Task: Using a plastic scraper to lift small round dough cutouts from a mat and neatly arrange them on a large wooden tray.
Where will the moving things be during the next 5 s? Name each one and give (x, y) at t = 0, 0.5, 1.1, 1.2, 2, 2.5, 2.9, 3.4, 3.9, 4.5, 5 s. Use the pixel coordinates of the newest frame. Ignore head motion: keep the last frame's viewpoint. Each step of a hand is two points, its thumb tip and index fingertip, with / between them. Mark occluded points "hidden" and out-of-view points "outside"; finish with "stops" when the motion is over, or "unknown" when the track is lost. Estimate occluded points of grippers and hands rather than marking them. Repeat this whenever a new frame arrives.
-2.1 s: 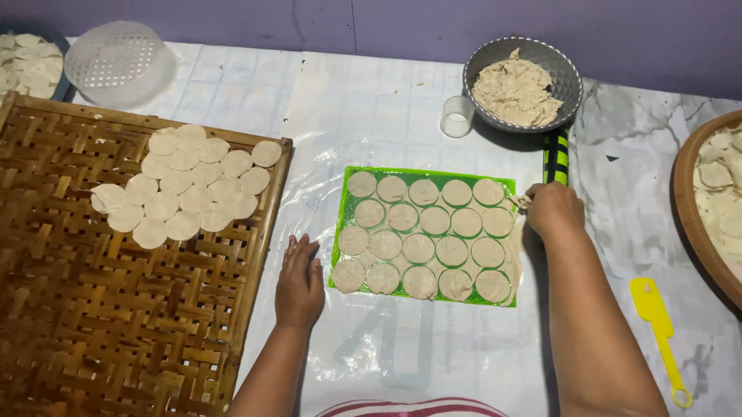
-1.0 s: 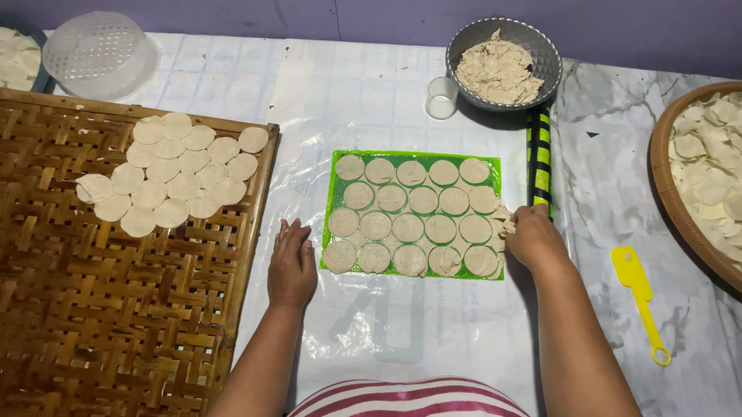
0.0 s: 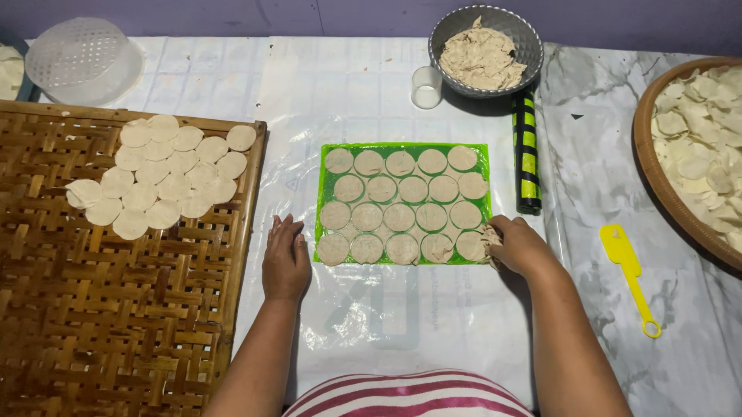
clump of dough scraps: (489, 241) (458, 292) (456, 299) stops
right hand: (491, 252)/(492, 223) (460, 302)/(455, 280) (455, 252)/(454, 242) (453, 250)/(452, 244) (436, 261)/(442, 251) (456, 235)/(466, 235) (451, 236)/(458, 228) (450, 211)/(452, 204) (483, 173)/(482, 175) (447, 175)/(450, 174) (464, 171)/(470, 169)

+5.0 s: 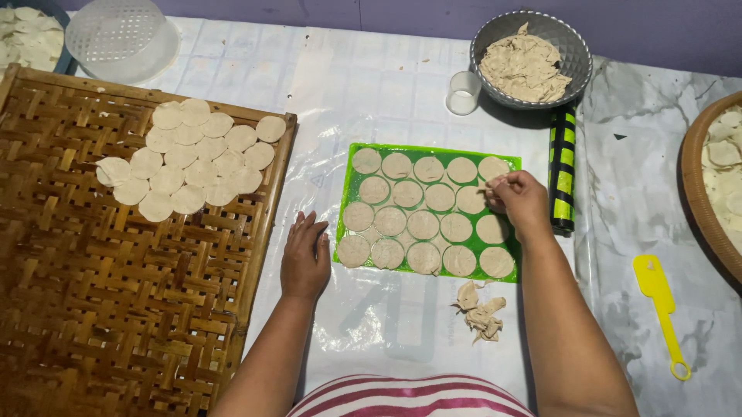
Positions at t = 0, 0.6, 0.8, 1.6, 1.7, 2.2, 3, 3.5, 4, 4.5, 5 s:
clump of dough scraps: (480, 312) (480, 312) (480, 312) (480, 312) (480, 312) (468, 304) (440, 281) (452, 251) (469, 228) (441, 256) (438, 283)
right hand: (497, 180)/(503, 179) (486, 182)/(487, 175) (479, 184)/(484, 182) (496, 203)/(499, 201) (490, 238)/(494, 234) (484, 321)/(478, 277) (439, 284)/(438, 261) (454, 256)/(456, 237) (477, 224)/(464, 221) (441, 257)/(442, 239) (438, 293)/(439, 270)

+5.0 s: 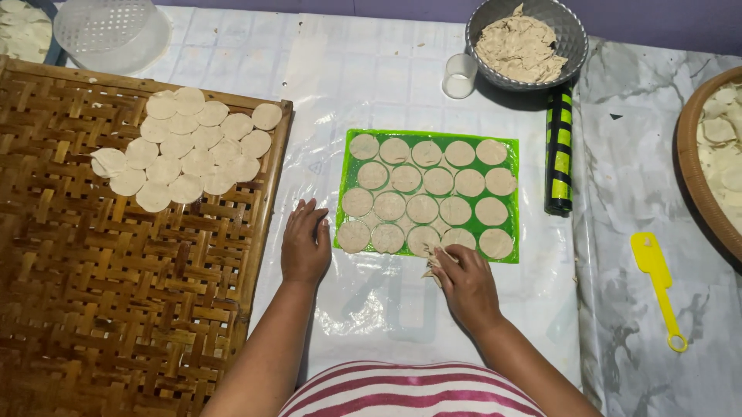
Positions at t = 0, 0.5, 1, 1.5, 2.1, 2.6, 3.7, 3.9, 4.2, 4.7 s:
clump of dough scraps: (435, 262) (454, 216) (451, 184) (455, 183) (452, 160) (442, 185) (407, 206) (412, 199) (463, 176) (390, 213)
right hand: (436, 272)/(436, 250) (457, 218)/(456, 207) (461, 190)/(455, 189) (461, 178)/(454, 180) (452, 160)/(454, 158) (458, 170)/(438, 173) (404, 205)/(409, 196) (412, 195)/(416, 191) (474, 160)/(458, 158) (391, 208)/(390, 204)

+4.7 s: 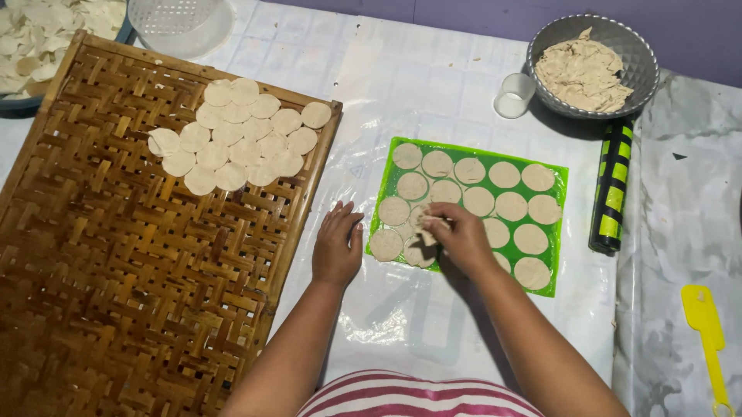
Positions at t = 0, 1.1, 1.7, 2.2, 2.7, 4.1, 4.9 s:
clump of dough scraps: (425, 224) (414, 213) (412, 180) (507, 163) (452, 185) (463, 210) (475, 125)
creased round dough cutout: (470, 170) (470, 170) (470, 170) (470, 170) (470, 170) (432, 217) (398, 221)
left hand: (357, 226)/(361, 216) (357, 227)/(361, 219) (358, 228)/(361, 218) (358, 229)/(362, 219) (360, 230)/(364, 220) (414, 211)/(425, 211) (395, 220)/(398, 205)
right hand: (428, 219)/(427, 215) (411, 208)/(415, 201) (412, 171)/(416, 165) (523, 154)/(512, 149) (454, 184)/(453, 176) (488, 192)/(462, 193) (463, 142)/(467, 127)

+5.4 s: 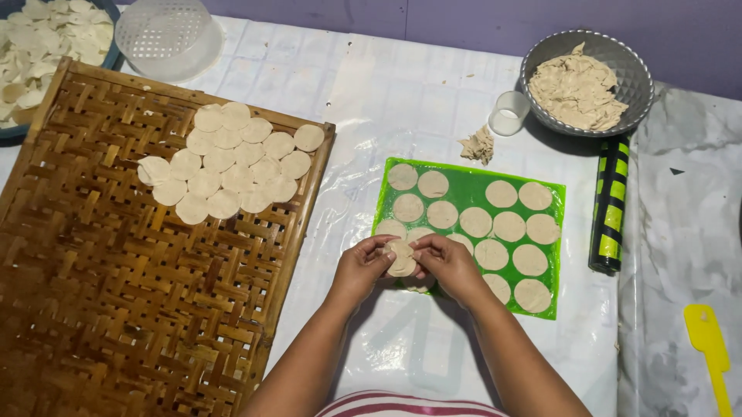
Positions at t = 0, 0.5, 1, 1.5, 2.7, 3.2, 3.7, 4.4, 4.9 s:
yellow plastic scraper: (714, 360) (714, 360) (714, 360) (714, 360) (714, 360) (714, 360) (714, 360) (714, 360) (741, 373)
creased round dough cutout: (400, 258) (378, 282) (352, 286) (282, 235) (285, 219) stops
left hand: (393, 255)/(397, 240) (369, 278)/(376, 265) (350, 286)/(355, 268) (286, 237)/(285, 219) (285, 213)/(272, 191) (281, 214)/(271, 212) (277, 216)/(272, 213) (299, 218)/(283, 202) (398, 280)/(398, 254)
right hand: (414, 255)/(408, 246) (396, 284)/(394, 279) (392, 278)/(391, 271) (393, 305)/(393, 300) (392, 306)/(394, 302) (392, 306)/(395, 301) (393, 307)/(396, 303) (443, 292)/(442, 289) (709, 361)/outside

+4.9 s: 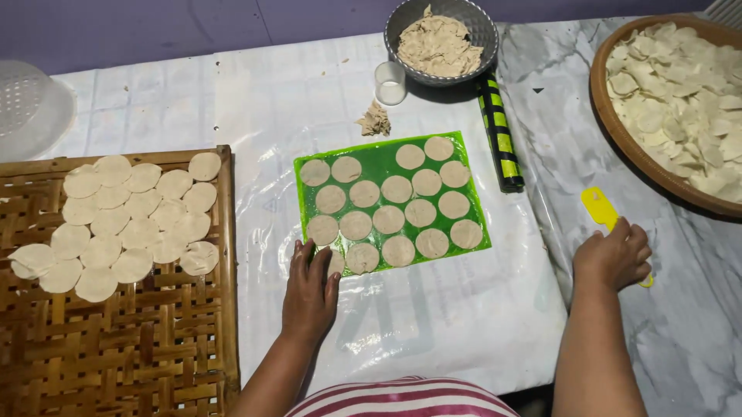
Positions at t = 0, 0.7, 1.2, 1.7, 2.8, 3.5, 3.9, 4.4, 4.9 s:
yellow plastic scraper: (617, 233) (538, 243) (529, 265) (521, 280) (506, 272) (413, 283) (375, 300) stops
round dough cutout: (466, 234) (466, 234) (466, 234) (466, 234) (467, 230) (381, 261) (338, 265) (203, 285) (178, 277)
left hand: (336, 274)/(326, 250) (332, 271)/(321, 250) (334, 272)/(322, 251) (337, 271)/(325, 250) (332, 272)/(324, 253) (337, 256)/(365, 257) (324, 270)/(326, 264) (184, 294)/(182, 285) (159, 282)/(148, 276)
right hand: (596, 235)/(617, 223) (530, 246)/(538, 229) (511, 262)/(521, 245) (498, 280)/(508, 263) (487, 271)/(498, 254) (419, 287)/(418, 263) (378, 299)/(376, 277) (389, 300)/(388, 278) (389, 303)/(385, 280)

